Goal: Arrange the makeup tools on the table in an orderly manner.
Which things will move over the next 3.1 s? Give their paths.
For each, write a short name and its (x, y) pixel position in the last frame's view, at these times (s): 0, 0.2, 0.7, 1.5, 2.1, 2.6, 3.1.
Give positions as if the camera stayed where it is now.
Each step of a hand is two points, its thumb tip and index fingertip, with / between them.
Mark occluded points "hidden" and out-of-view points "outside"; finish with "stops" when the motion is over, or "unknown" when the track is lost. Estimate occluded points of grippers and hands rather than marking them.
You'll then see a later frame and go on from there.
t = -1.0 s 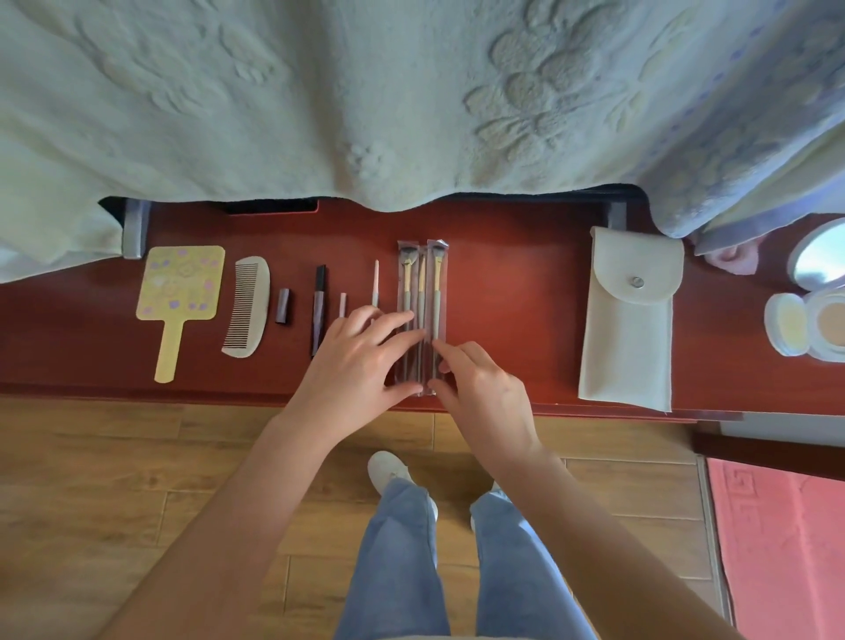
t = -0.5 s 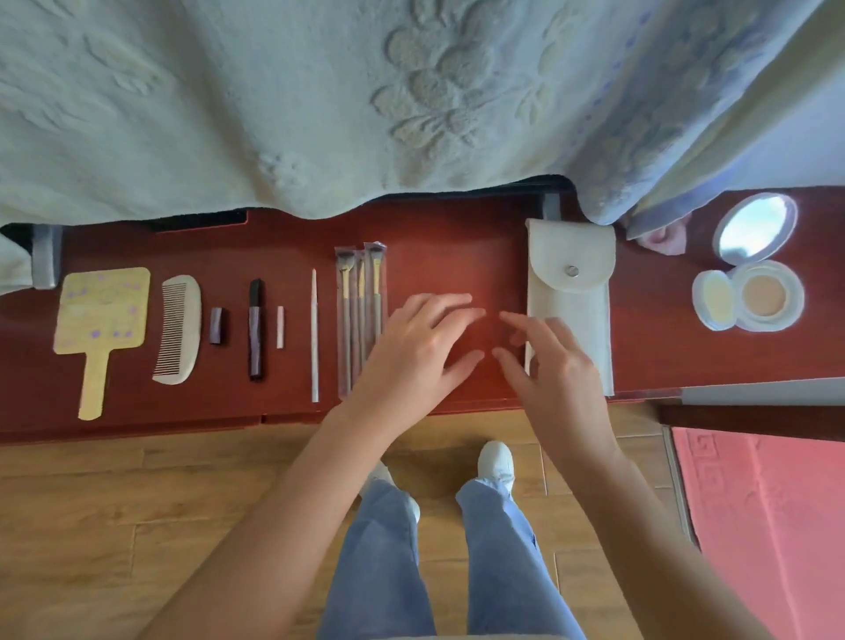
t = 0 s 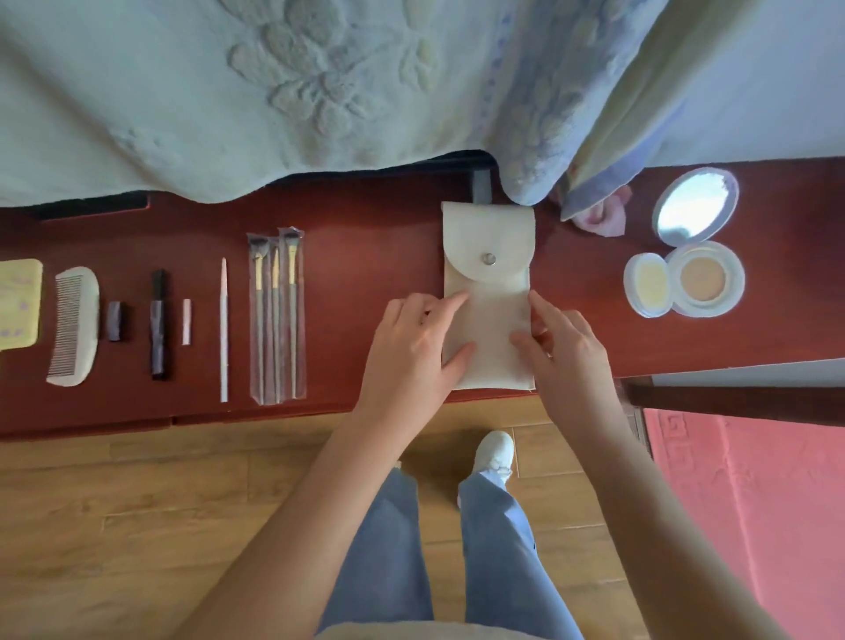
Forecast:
cream leather snap pouch: (488, 296) (430, 304) (361, 306) stops
open white cushion compact with mirror: (697, 268) (697, 268) (697, 268) (697, 268) (693, 269) (597, 293) (484, 295)
left hand: (464, 345)/(453, 296) (413, 353)/(396, 304) (355, 359)/(328, 307) (678, 324)/(657, 269) (644, 317)/(636, 252) (535, 343)/(537, 268) (423, 353)/(414, 279)
right hand: (520, 325)/(531, 284) (463, 332)/(469, 288) (393, 337)/(402, 286) (714, 324)/(711, 296) (699, 323)/(731, 250) (607, 342)/(633, 276) (501, 347)/(523, 281)

